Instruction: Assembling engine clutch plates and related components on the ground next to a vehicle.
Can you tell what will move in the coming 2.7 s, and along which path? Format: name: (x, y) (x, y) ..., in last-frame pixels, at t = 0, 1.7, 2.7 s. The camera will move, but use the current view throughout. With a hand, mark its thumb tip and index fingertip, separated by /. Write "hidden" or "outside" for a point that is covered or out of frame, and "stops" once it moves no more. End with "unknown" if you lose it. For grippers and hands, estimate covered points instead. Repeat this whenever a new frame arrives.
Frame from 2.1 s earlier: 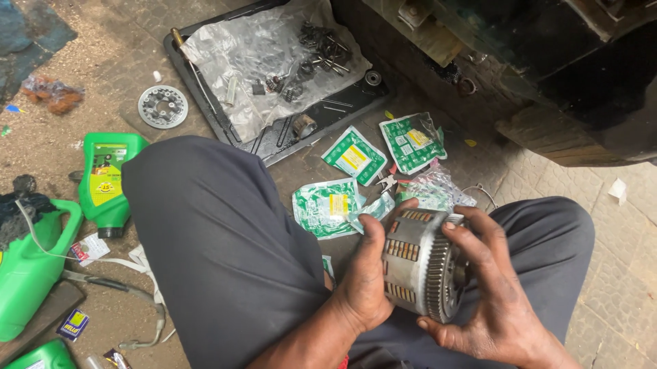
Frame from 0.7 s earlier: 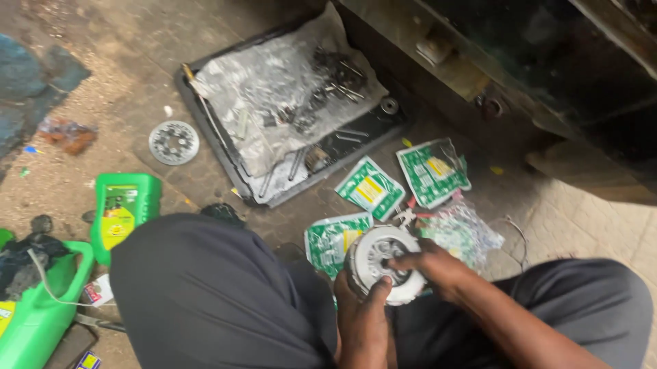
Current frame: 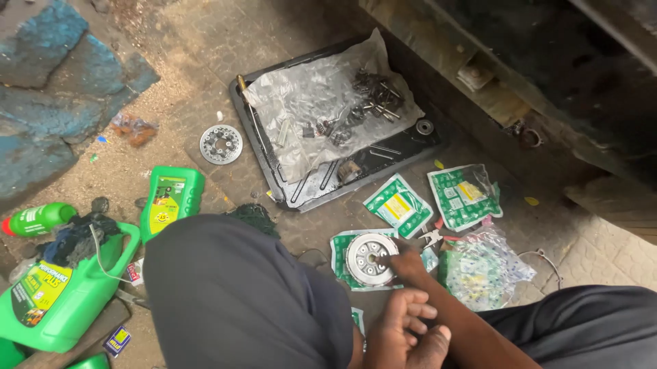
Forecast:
round metal clutch assembly: (371, 258) (395, 271) (395, 271)
red and white rag: hidden (410, 332) (606, 255)
left hand: (444, 332)/(423, 298) (480, 363)/(472, 334) outside
right hand: (381, 259)/(388, 239) (405, 336)/(401, 313) (650, 261)/(616, 233)

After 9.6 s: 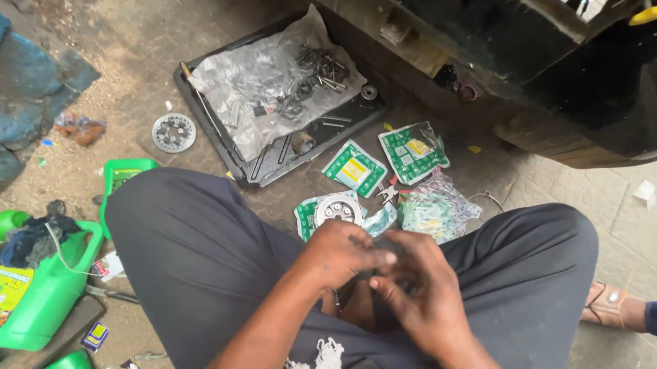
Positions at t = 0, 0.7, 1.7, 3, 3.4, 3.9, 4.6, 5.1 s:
left hand: (387, 255)/(367, 251) (355, 149)/(358, 148) (358, 171)/(346, 166) (353, 177)/(340, 165) (361, 160)/(341, 156) (356, 175)/(354, 177) (374, 159)/(362, 163) (361, 143)/(355, 149)
right hand: (370, 283)/(376, 257) (365, 210)/(364, 204) (369, 174)/(365, 170) (358, 185)/(360, 182) (359, 198)/(355, 190) (348, 213)/(345, 204) (369, 170)/(367, 163) (377, 178)/(375, 173)

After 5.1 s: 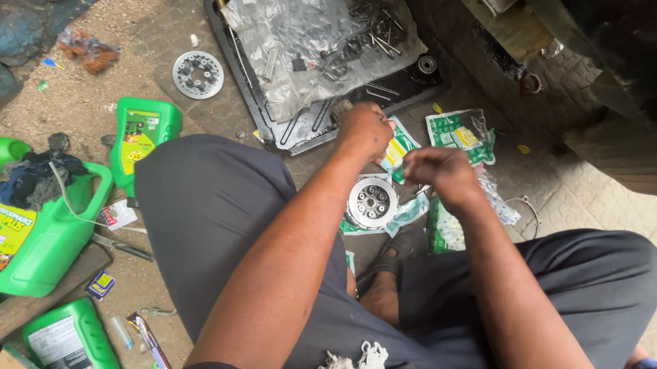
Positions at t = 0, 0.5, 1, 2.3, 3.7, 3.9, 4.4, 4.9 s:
red and white rag: (358, 358) (358, 358) (358, 358) (358, 358) (358, 358) (374, 328) (413, 251) (358, 294)
bunch of metal coil springs: hidden hidden hidden hidden hidden hidden (297, 235) (326, 280)
left hand: (398, 126)/(389, 133) (385, 150)/(390, 140) (400, 150)/(393, 151) (350, 199)/(345, 191) (323, 189)/(314, 177) (324, 152)/(320, 138) (313, 254)/(304, 233) (346, 306)/(337, 278)
right hand: (408, 169)/(407, 163) (386, 207)/(384, 201) (411, 157)/(406, 143) (405, 183)/(406, 178) (406, 276)/(394, 270) outside (428, 260)/(431, 239) (357, 273)/(354, 259)

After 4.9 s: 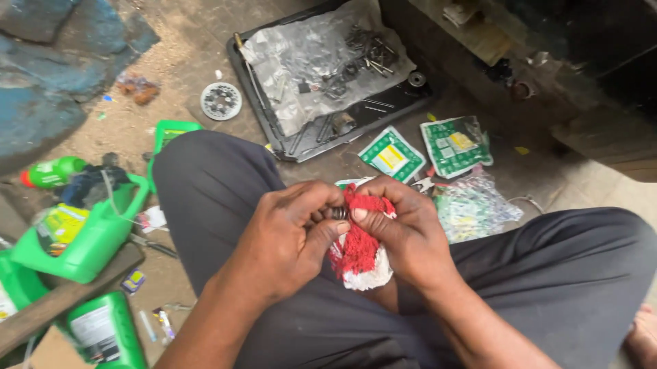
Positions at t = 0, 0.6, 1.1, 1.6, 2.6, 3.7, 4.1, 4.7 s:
red and white rag: (361, 241) (386, 234) (370, 251) (326, 214) (345, 217) (371, 69) (371, 72) (376, 76)
bunch of metal coil springs: (333, 213) (330, 205) (337, 213) (344, 220) (405, 189) hidden hidden hidden
left hand: (346, 225)/(339, 204) (334, 217)/(333, 197) (349, 218)/(332, 226) (322, 204)/(346, 210) (342, 221)/(350, 199) (368, 81)/(363, 57) (370, 84)/(366, 57) (373, 86)/(368, 60)
right hand: (357, 212)/(355, 205) (401, 195)/(380, 189) (368, 233)/(364, 223) (352, 229)/(359, 188) (418, 182)/(409, 174) (372, 208)/(367, 202) (401, 190)/(400, 183) (385, 198)/(373, 185)

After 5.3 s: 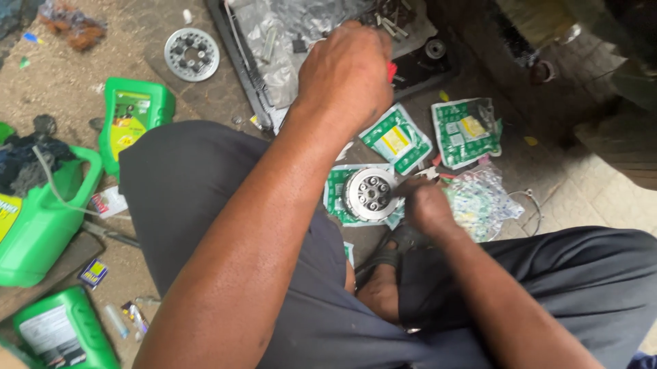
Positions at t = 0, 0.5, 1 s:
round metal clutch assembly: (371, 194) (371, 194) (381, 208)
red and white rag: (390, 72) (414, 149) outside
left hand: (375, 75)/(384, 62) (427, 82)/(402, 120) (395, 212)/(394, 173)
right hand: (412, 203)/(394, 195) (467, 129)/(417, 122) outside

